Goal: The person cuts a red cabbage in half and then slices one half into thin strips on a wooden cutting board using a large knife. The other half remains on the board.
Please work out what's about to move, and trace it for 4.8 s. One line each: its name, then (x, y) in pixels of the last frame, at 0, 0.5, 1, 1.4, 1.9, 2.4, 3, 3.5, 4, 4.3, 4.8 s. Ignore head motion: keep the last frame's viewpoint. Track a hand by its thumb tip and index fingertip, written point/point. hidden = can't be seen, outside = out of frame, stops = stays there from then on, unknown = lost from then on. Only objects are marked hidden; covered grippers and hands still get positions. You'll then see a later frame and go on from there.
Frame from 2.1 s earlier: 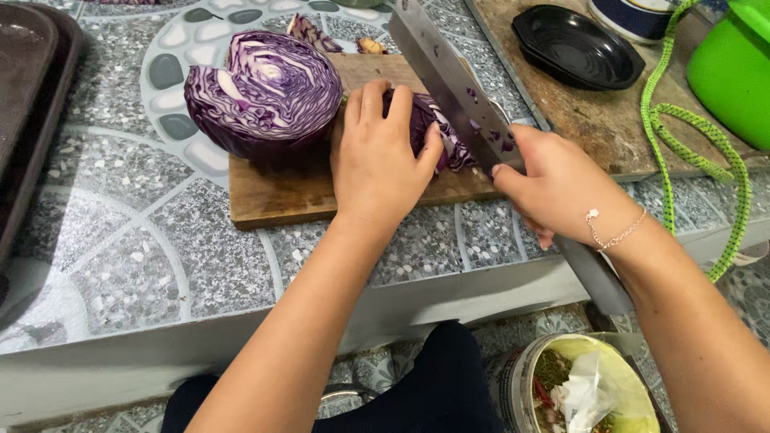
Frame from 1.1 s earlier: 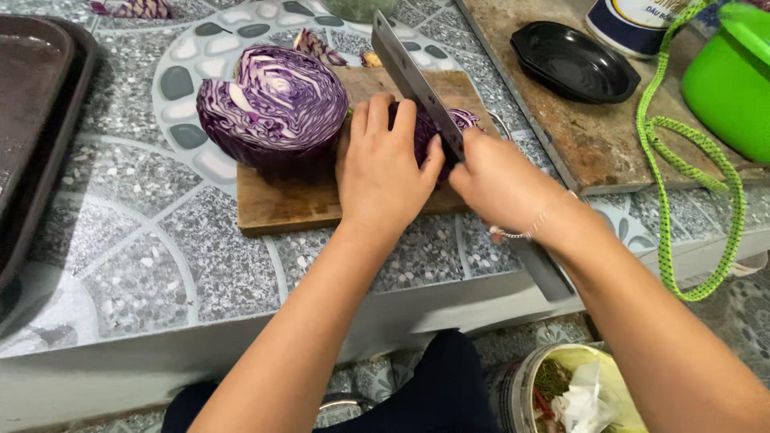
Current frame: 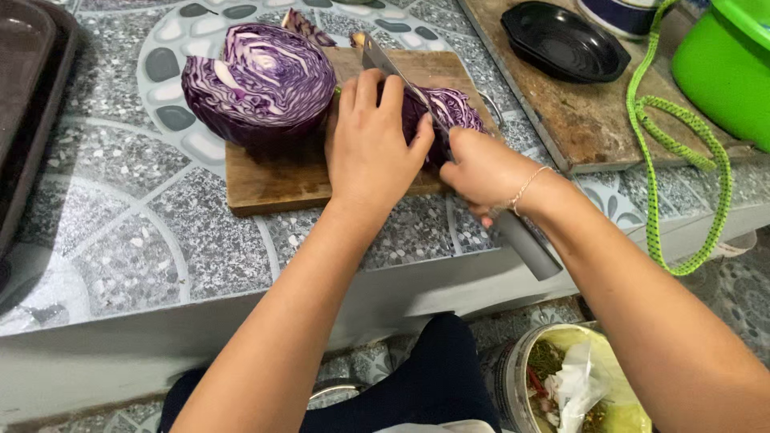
large steel cleaver knife: (431, 118) (438, 116) (450, 100) (450, 104) (454, 101) (439, 96) (439, 115) (447, 121) (447, 93) (447, 98) (435, 95)
right hand: (453, 173)/(459, 172) (453, 166)/(454, 160) (471, 160)/(463, 144) (467, 160)/(467, 153) (470, 157)/(471, 152) (454, 148)/(456, 151) (449, 163)/(456, 162) (475, 170)/(474, 176) (473, 142)/(483, 153) (466, 143)/(483, 156) (449, 149)/(460, 137)

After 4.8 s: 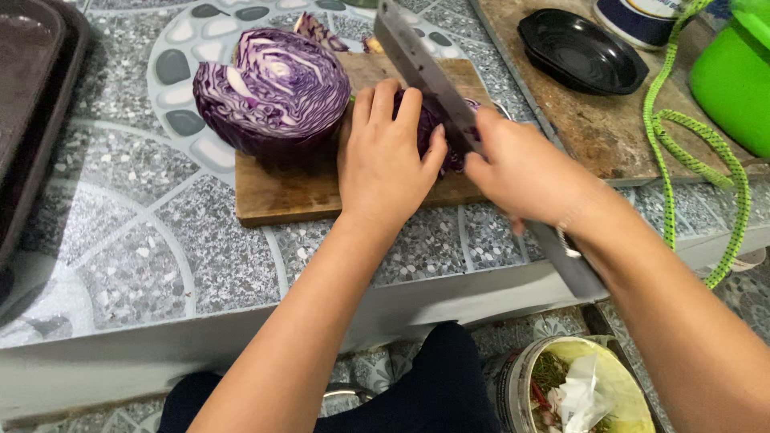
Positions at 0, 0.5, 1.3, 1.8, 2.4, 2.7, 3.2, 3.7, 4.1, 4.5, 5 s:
large steel cleaver knife: (448, 103) (436, 110) (433, 120) (443, 134) (461, 131) (458, 112) (460, 117) (446, 107) (439, 109) (457, 150) (454, 103)
right hand: (461, 160)/(472, 147) (456, 170)/(467, 161) (459, 176)/(458, 156) (465, 186)/(463, 171) (475, 187)/(468, 169) (480, 173)/(480, 152) (481, 177)/(484, 158) (466, 164)/(474, 140) (454, 165)/(450, 141) (472, 206)/(464, 180) (475, 170)/(464, 127)

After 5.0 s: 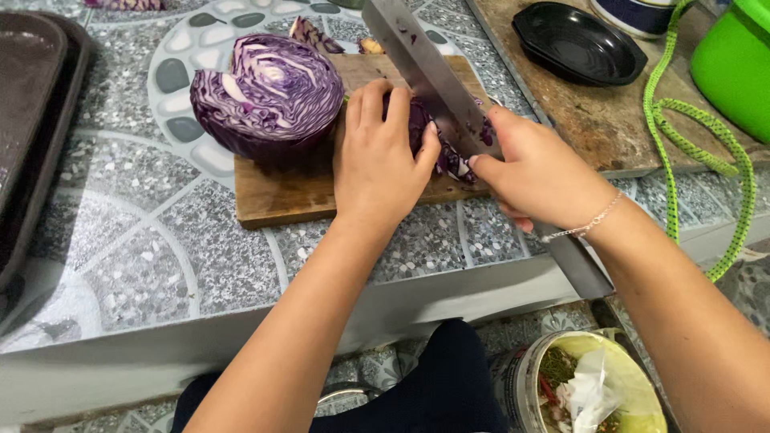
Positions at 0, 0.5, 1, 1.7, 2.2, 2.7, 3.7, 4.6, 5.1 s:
large steel cleaver knife: (451, 100) (439, 96) (432, 101) (430, 124) (451, 141) (453, 101) (430, 94) (436, 122) (455, 111)
right hand: (475, 165)/(462, 124) (463, 156)/(460, 138) (455, 162)/(463, 150) (462, 179)/(460, 161) (471, 196)/(468, 179) (477, 165)/(465, 131) (453, 158)/(458, 149) (461, 180)/(462, 164) (479, 168)/(476, 152)

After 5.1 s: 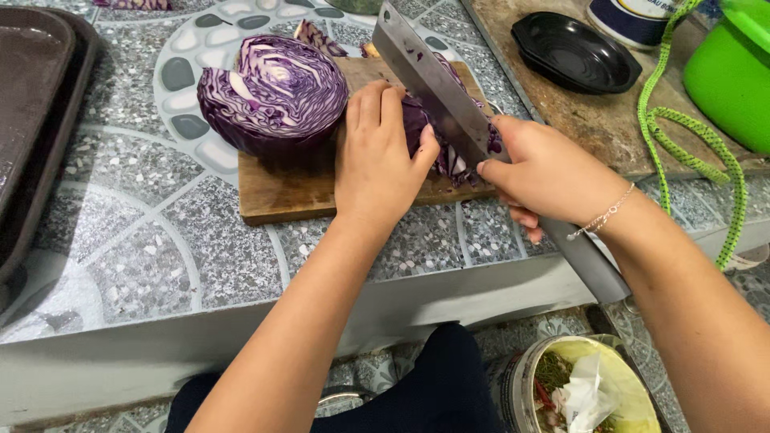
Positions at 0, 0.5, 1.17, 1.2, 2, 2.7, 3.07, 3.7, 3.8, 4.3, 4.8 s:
large steel cleaver knife: (455, 114) (452, 114) (435, 112) (442, 120) (437, 134) (450, 101) (447, 108) (435, 97) (446, 111) (430, 108) (428, 122)
right hand: (477, 170)/(475, 156) (478, 172)/(473, 156) (451, 170)/(449, 155) (452, 173)/(447, 158) (455, 188)/(455, 177) (469, 157)/(465, 143) (465, 157)/(469, 148) (450, 150)/(464, 147) (457, 159)/(462, 145) (453, 171)/(464, 160) (449, 185)/(456, 164)

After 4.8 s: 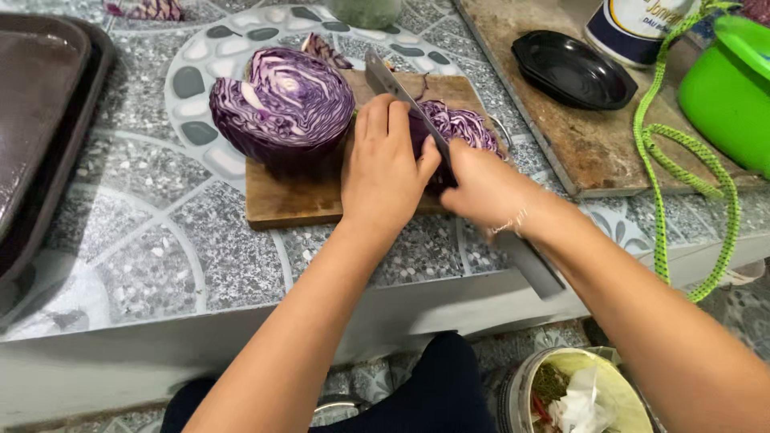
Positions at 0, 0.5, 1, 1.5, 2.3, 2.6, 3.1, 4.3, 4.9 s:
large steel cleaver knife: (430, 133) (447, 153) (450, 116) (436, 106) (441, 138) (444, 115) (448, 115) (435, 121) (419, 132)
right hand: (449, 196)/(456, 175) (462, 211)/(456, 186) (472, 164)/(472, 156) (452, 157)/(458, 151) (464, 196)/(463, 184) (463, 164)/(466, 167) (474, 166)/(481, 175) (455, 183)/(467, 172) (446, 193)/(452, 178)

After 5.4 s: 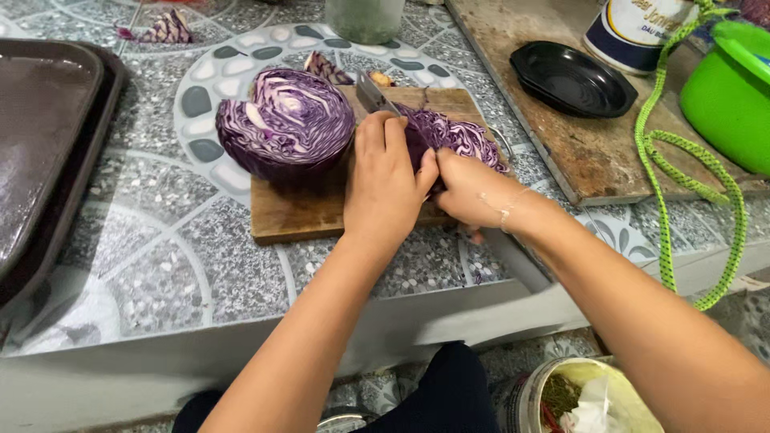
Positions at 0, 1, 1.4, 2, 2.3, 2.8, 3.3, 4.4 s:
large steel cleaver knife: (414, 137) (453, 138) (449, 145) (433, 138) (456, 136) (456, 139) (443, 140) (431, 152)
right hand: (445, 199)/(442, 179) (473, 191)/(479, 183) (457, 195)/(462, 180) (450, 201)/(452, 187) (479, 200)/(478, 183) (480, 205)/(485, 190) (454, 199)/(462, 186) (452, 213)/(452, 197)

